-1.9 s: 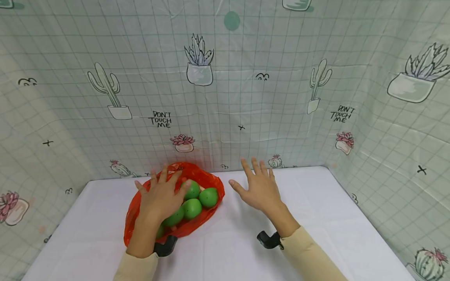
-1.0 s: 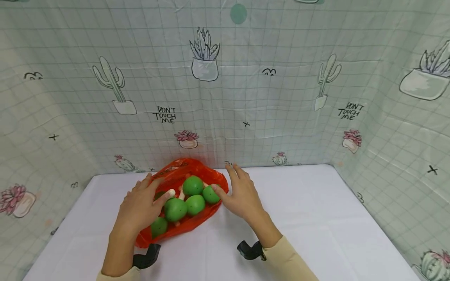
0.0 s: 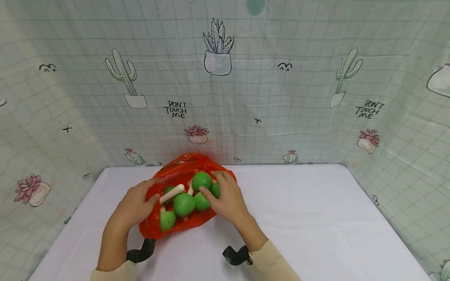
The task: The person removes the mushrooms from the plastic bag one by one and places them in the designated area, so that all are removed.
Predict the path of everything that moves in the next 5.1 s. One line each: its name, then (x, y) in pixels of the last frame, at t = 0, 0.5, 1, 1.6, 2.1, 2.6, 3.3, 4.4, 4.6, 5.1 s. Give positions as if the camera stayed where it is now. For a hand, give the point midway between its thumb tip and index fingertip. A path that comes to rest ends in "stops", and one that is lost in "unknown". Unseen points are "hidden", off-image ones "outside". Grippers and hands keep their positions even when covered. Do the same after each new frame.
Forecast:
green-capped toy mushroom: (171, 194) (171, 194) (171, 194) (171, 194) (170, 193) (167, 196) (167, 199) (170, 193) (170, 191) (170, 185)
left hand: (165, 187) (161, 187) (160, 186) (158, 187) (157, 187) (156, 187) (156, 187) (153, 187) stops
right hand: (208, 180) (193, 183) (186, 186) (182, 187) (180, 188) (174, 193) (174, 196) (181, 185) (183, 183) (190, 177)

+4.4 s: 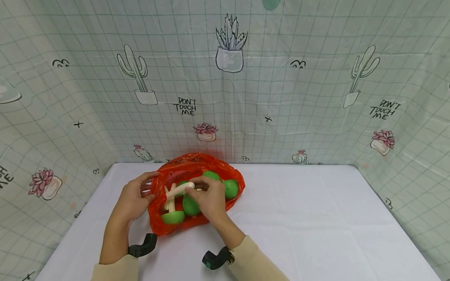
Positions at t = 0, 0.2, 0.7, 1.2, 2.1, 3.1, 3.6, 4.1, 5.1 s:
green-capped toy mushroom: (179, 190) (179, 188) (179, 182) (183, 180) (189, 171) (208, 159) (218, 155) (223, 153) (241, 158)
right hand: (190, 183) (192, 181) (199, 175) (204, 171) (214, 164) (235, 155) (243, 153) (247, 153) (262, 160)

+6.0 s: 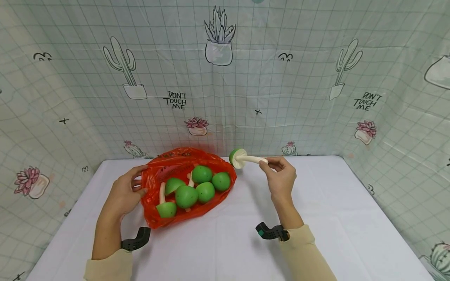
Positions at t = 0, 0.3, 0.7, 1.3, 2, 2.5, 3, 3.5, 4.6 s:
green-capped toy mushroom: (245, 158) (249, 161) (251, 167) (254, 170) (257, 175) (259, 176) (261, 178) (255, 177) (255, 177)
right hand: (264, 160) (267, 163) (268, 169) (274, 172) (276, 180) (277, 184) (278, 185) (279, 181) (250, 169)

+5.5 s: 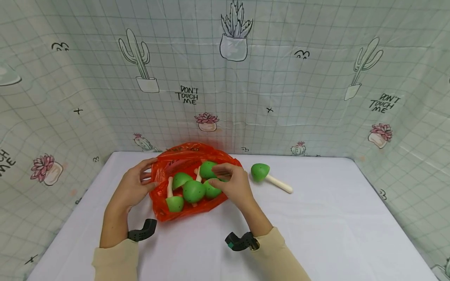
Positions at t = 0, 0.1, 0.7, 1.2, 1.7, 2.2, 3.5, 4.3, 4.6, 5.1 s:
green-capped toy mushroom: (193, 190) (193, 190) (194, 191) (194, 190) (194, 189) (194, 188) (191, 185) (201, 173) (209, 168) (230, 158)
right hand: (213, 174) (208, 177) (197, 185) (194, 188) (195, 188) (195, 187) (193, 183) (204, 173) (213, 168) (233, 158)

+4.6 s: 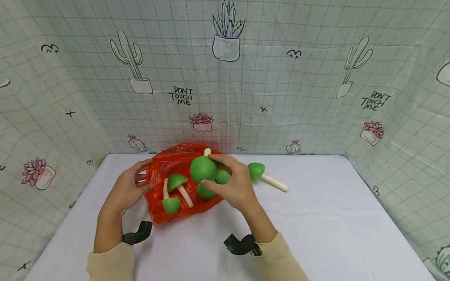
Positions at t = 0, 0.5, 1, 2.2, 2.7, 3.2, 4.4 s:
green-capped toy mushroom: (204, 169) (224, 158) (242, 154) (272, 159) (281, 161) (281, 166) (277, 169)
right hand: (207, 168) (228, 158) (245, 153) (274, 155) (282, 157) (282, 161) (277, 165)

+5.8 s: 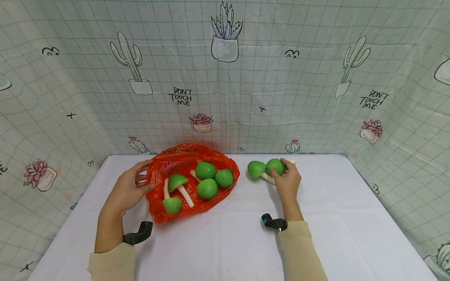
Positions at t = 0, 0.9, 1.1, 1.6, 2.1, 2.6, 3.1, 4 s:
right hand: (278, 163) (278, 150) (270, 149) (250, 151) (233, 158) (221, 165) (214, 169) (208, 167)

